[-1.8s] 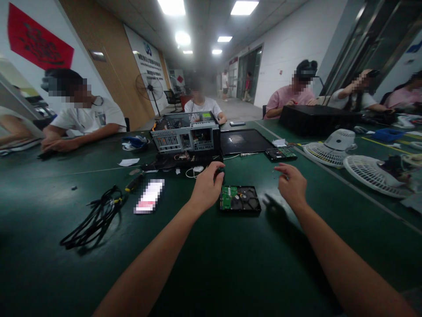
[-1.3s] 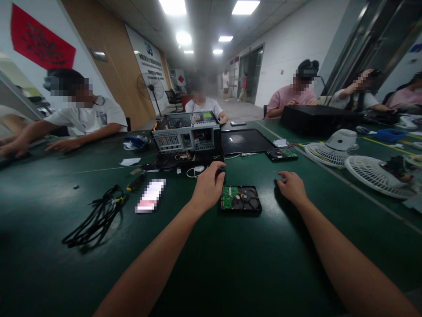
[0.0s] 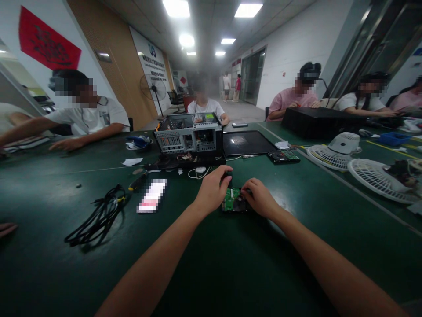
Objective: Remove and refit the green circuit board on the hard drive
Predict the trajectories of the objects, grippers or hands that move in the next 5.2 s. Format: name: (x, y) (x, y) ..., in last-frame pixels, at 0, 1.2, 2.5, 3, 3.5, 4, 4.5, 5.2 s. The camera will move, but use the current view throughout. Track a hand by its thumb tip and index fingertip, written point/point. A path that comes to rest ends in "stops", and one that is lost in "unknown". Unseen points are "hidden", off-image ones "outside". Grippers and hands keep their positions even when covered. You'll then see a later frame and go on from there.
dark-handled screwdriver: (227, 174) (227, 174) (221, 170) (220, 169) (222, 170) stops
left hand: (229, 177)/(233, 170) (228, 177)/(233, 170) (223, 172)/(226, 164) (221, 172)/(225, 164) (223, 173)/(226, 166) stops
right hand: (245, 190)/(243, 191) (233, 186)/(231, 187) (232, 194)/(243, 188) (232, 196)/(239, 188) stops

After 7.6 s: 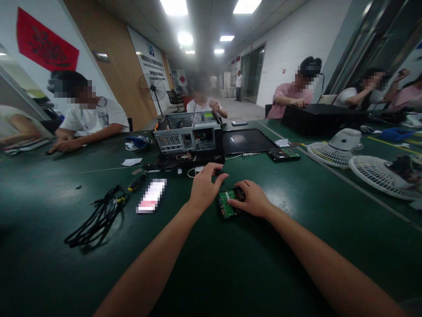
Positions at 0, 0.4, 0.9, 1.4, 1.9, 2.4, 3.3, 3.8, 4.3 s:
hard drive with green circuit board: (237, 202) (236, 202) (236, 202) (236, 201) (238, 200) (238, 194) stops
right hand: (230, 200)/(235, 187) (231, 201)/(231, 195) (225, 220)/(228, 202) (230, 221)/(227, 199) (224, 219)/(225, 201) (236, 215)/(227, 196) (231, 216)/(231, 193) (232, 212)/(232, 192) (230, 210)/(235, 191)

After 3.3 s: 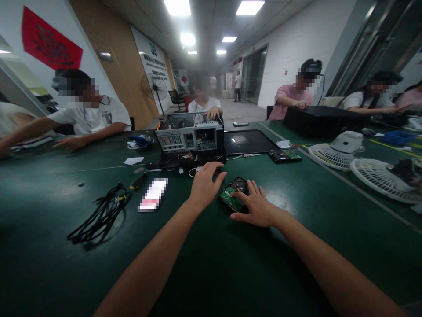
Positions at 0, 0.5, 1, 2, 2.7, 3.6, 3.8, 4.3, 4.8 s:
left hand: (224, 173)/(224, 166) (224, 173)/(224, 166) (224, 173)/(225, 167) (226, 175)/(230, 168) (227, 175)/(229, 168) (225, 174)/(229, 167) (225, 174)/(228, 168) (225, 175)/(231, 168) (231, 176)/(229, 173)
right hand: (232, 217)/(232, 194) (234, 212)/(233, 193) (232, 210)/(236, 191) (239, 197)/(238, 192) (238, 193)/(250, 176) stops

